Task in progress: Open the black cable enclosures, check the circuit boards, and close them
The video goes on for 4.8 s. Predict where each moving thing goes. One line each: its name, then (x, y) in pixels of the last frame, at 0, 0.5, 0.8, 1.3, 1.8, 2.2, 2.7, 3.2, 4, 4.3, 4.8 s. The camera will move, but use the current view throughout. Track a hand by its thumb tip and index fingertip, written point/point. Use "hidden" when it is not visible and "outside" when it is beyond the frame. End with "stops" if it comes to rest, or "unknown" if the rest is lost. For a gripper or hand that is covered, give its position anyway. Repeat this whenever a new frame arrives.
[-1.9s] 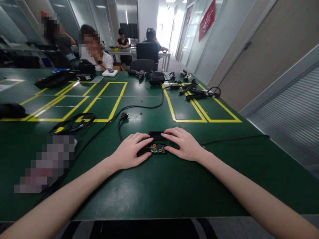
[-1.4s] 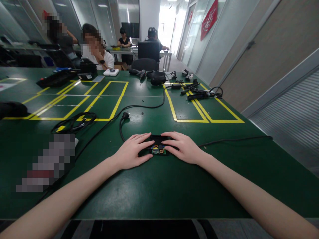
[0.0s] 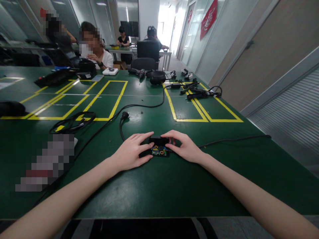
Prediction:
black plastic enclosure lid: (159, 141) (160, 140) (160, 140) (159, 142) (159, 148) (159, 148) (159, 148) (159, 149) (156, 152) (156, 153) (158, 152)
left hand: (150, 155)/(154, 146) (151, 155)/(154, 145) (150, 155)/(155, 145) (151, 155)/(152, 149) (151, 155)/(151, 151) (152, 154)/(155, 147) (154, 155)/(156, 145) (156, 156)/(157, 145) (161, 162)/(157, 149) (161, 162)/(160, 151) (159, 161)/(157, 148)
right hand: (167, 144)/(160, 138) (167, 144)/(162, 139) (167, 144)/(162, 140) (168, 144)/(163, 142) (166, 156)/(164, 151) (166, 156)/(160, 148) (164, 154)/(159, 147) (162, 155)/(160, 148) (164, 154)/(157, 149) (166, 153)/(155, 151) (161, 153)/(159, 149)

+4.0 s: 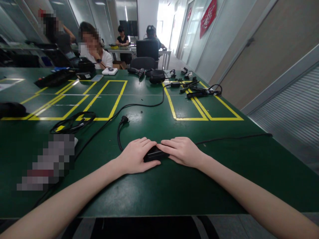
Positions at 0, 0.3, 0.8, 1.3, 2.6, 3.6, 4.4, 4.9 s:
black power cable with inline circuit board: (157, 153) (157, 154) (159, 153) (157, 153) (221, 104) (216, 116) stops
black plastic enclosure lid: (157, 151) (156, 152) (159, 151) (157, 150) (221, 102) (216, 115) (220, 114) (221, 113)
black plastic enclosure base: (157, 157) (157, 157) (159, 157) (159, 156) (221, 107) (214, 118) (212, 117) (211, 117)
left hand: (161, 161)/(157, 148) (161, 161)/(160, 150) (159, 160)/(157, 147) (157, 155)/(148, 154) (153, 157)/(157, 148) stops
right hand: (164, 153)/(157, 148) (166, 152)/(155, 150) (162, 152)/(159, 148) (159, 162)/(153, 149) (215, 106)/(219, 95) (212, 119)/(217, 111) (216, 116)/(220, 111) (213, 117)/(220, 108)

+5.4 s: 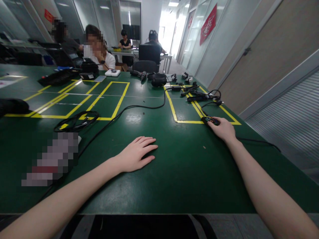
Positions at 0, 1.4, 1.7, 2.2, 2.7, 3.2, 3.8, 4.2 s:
black power cable with inline circuit board: hidden (161, 154) (161, 153) (160, 147) (159, 146) (158, 144) (158, 155) (158, 151)
black plastic enclosure base: hidden (164, 172) (162, 169) (160, 157) (159, 155) (159, 156) (159, 156) (159, 153)
left hand: (154, 157)/(158, 149) (158, 163)/(160, 148) (156, 158)/(157, 149) (152, 150)/(155, 147) (148, 147)/(152, 145) (147, 144)/(150, 143) (145, 154)/(148, 154) (146, 151)/(149, 150)

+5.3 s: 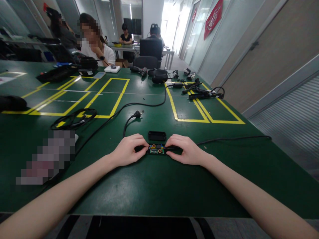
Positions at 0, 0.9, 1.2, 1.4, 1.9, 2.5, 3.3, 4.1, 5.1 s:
black plastic enclosure lid: (158, 136) (157, 136) (158, 137) (158, 139) (158, 139) (158, 140) (157, 147) stops
left hand: (147, 148)/(148, 151) (152, 155)/(149, 151) (151, 156)/(152, 140) (151, 156)/(154, 142) (150, 155)/(154, 146) (150, 155)/(152, 148) (152, 155)/(154, 147) (154, 152)/(155, 144) (158, 156)/(158, 146)
right hand: (167, 152)/(166, 151) (166, 142)/(160, 137) (165, 141)/(161, 135) (166, 142)/(164, 137) (165, 143)/(164, 137) (167, 138)/(165, 140) (165, 150)/(163, 150) (160, 151)/(156, 145) (159, 157)/(157, 149)

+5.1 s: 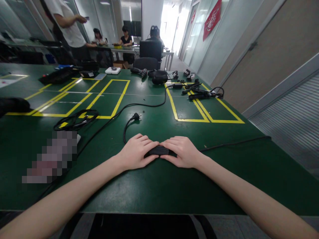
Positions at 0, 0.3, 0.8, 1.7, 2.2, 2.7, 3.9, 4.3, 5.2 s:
black power cable with inline circuit board: (159, 151) (159, 150) (158, 152) (160, 153) (162, 150) (225, 102) (217, 118) (218, 119) (214, 120)
black plastic enclosure lid: (159, 149) (159, 148) (158, 149) (160, 151) (162, 148) (225, 100) (217, 115) (221, 117) (217, 118)
black plastic enclosure base: (159, 153) (159, 153) (158, 155) (160, 156) (161, 153) (223, 105) (215, 120) (213, 120) (207, 120)
left hand: (159, 155)/(158, 146) (158, 154)/(158, 145) (158, 158)/(157, 147) (157, 156)/(156, 149) (157, 153)/(162, 141) (153, 149)/(159, 145) (153, 153)/(156, 150) stops
right hand: (160, 156)/(158, 148) (160, 154)/(158, 147) (165, 153)/(158, 148) (162, 159)/(158, 150) (165, 156)/(168, 148) (220, 105)/(229, 109) (219, 117)/(217, 119) (212, 120)/(222, 114) (210, 121)/(212, 118)

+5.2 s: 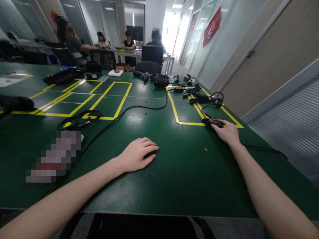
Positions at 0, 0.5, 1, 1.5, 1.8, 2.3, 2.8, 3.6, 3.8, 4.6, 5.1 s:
black power cable with inline circuit board: (214, 123) (165, 149) (163, 155) (161, 155) (160, 152) stops
black plastic enclosure lid: (217, 122) (163, 140) (164, 140) (162, 140) stops
black plastic enclosure base: (207, 123) (164, 158) (164, 167) (163, 168) (162, 163) (162, 160) (162, 160) (161, 156) stops
left hand: (155, 155)/(159, 151) (158, 158)/(162, 146) (158, 163)/(162, 146) (157, 158)/(160, 144) (157, 156)/(157, 151) (147, 149)/(150, 146) (147, 149)/(147, 150) (148, 153)/(153, 151) (149, 153)/(154, 152) (150, 153)/(153, 153) (156, 158)/(157, 146)
right hand: (210, 124)/(212, 122) (166, 154)/(160, 146) (164, 160)/(159, 152) (163, 163)/(158, 146) (166, 155)/(159, 147) (171, 149)/(169, 146) (174, 150)/(176, 151) (172, 153)/(172, 153) (173, 152)/(172, 153) (172, 151)/(173, 156) (171, 144)/(165, 137)

